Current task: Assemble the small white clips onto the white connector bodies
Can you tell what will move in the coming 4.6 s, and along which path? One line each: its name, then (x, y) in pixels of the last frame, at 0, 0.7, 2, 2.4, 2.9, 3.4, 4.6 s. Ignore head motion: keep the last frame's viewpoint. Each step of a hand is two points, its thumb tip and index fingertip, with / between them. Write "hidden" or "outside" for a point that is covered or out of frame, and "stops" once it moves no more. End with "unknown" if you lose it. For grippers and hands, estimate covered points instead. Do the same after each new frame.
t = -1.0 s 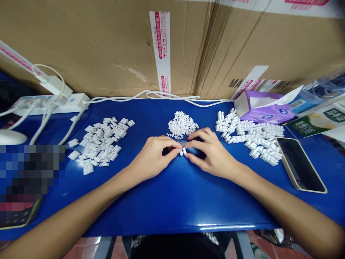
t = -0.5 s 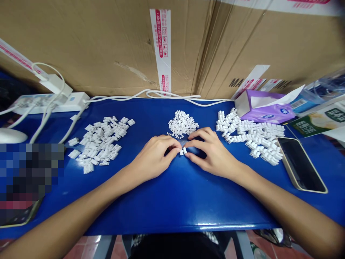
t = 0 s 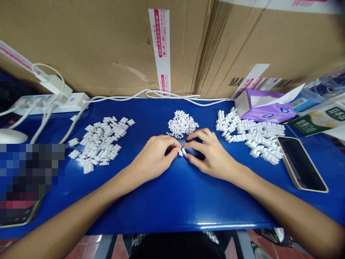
left hand: (178, 147)/(181, 153) (178, 148)/(183, 150) (182, 149)/(183, 155) (182, 149)/(183, 154) (181, 149)/(182, 154) (182, 149)/(182, 151) (175, 165)/(177, 146)
right hand: (187, 154)/(183, 150) (186, 155)/(182, 151) (186, 155)/(183, 151) (186, 155)/(183, 151) (187, 155)/(184, 150) (187, 154)/(183, 149) (184, 169)/(188, 142)

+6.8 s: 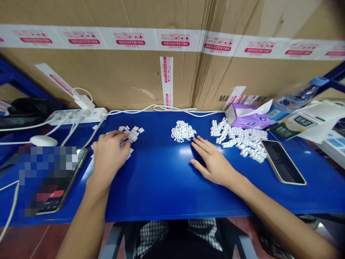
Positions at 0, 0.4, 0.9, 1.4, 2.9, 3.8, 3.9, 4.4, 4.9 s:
white connector body: hidden hidden hidden (155, 144) (183, 153) stops
left hand: (128, 139)/(130, 135) (133, 139)/(135, 137) (133, 141)/(135, 138) (156, 145)/(156, 143) (182, 156)/(183, 153) stops

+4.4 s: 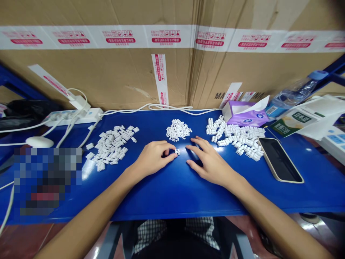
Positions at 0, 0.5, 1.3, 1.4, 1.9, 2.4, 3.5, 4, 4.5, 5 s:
small white clip: hidden hidden (184, 144) (183, 146) (181, 150) (180, 152) (179, 152) hidden hidden hidden
left hand: (176, 155)/(176, 152) (176, 155)/(176, 152) (176, 155)/(176, 152) (175, 155)/(176, 153) (176, 154)/(177, 152) (176, 155)/(177, 153) (176, 155)/(177, 152) (168, 143)/(169, 138) (166, 146)/(162, 133) (166, 147)/(162, 134)
right hand: (189, 161)/(186, 148) (189, 156)/(187, 148) (188, 145)/(187, 148) (187, 149)/(186, 152) (184, 152)/(176, 152) (180, 152)/(178, 153) (184, 149)/(178, 147) (182, 158)/(183, 142) (181, 159)/(185, 140) (181, 162)/(184, 140)

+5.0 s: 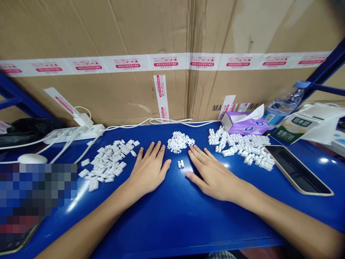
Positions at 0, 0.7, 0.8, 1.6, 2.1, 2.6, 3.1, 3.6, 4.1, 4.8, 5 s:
left hand: (168, 160)/(164, 146) (166, 156)/(167, 156) (166, 157)/(167, 160) (174, 161)/(179, 164) (178, 161)/(181, 163) (179, 161)/(181, 163) (178, 161)/(180, 164) (178, 159)/(180, 161) (179, 165)/(182, 156) (177, 163)/(177, 155) (176, 164)/(175, 153)

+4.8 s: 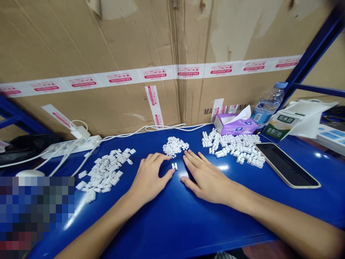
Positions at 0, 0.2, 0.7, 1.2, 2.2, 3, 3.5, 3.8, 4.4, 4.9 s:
left hand: (172, 168)/(172, 161) (171, 169)/(170, 159) (172, 176)/(169, 160) (172, 175)/(170, 160) (171, 175)/(168, 159) (171, 175)/(169, 160) (154, 166)/(154, 159) unknown

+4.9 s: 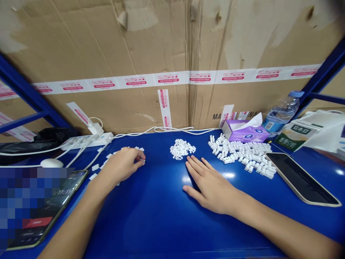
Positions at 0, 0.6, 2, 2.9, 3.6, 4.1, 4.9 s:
white connector body: (143, 161) (163, 166) (181, 169) stops
left hand: (143, 161)/(144, 161) (161, 166)/(165, 166) (172, 171)/(173, 160) (174, 175)/(173, 161) (173, 174)/(174, 162) (175, 173)/(177, 165) (177, 173)/(180, 167)
right hand: (183, 188)/(184, 163) (182, 189)/(184, 163) (183, 189)/(185, 162) (198, 161)/(191, 151) (198, 158)/(192, 159) (191, 166)/(188, 170) (182, 166)/(180, 169)

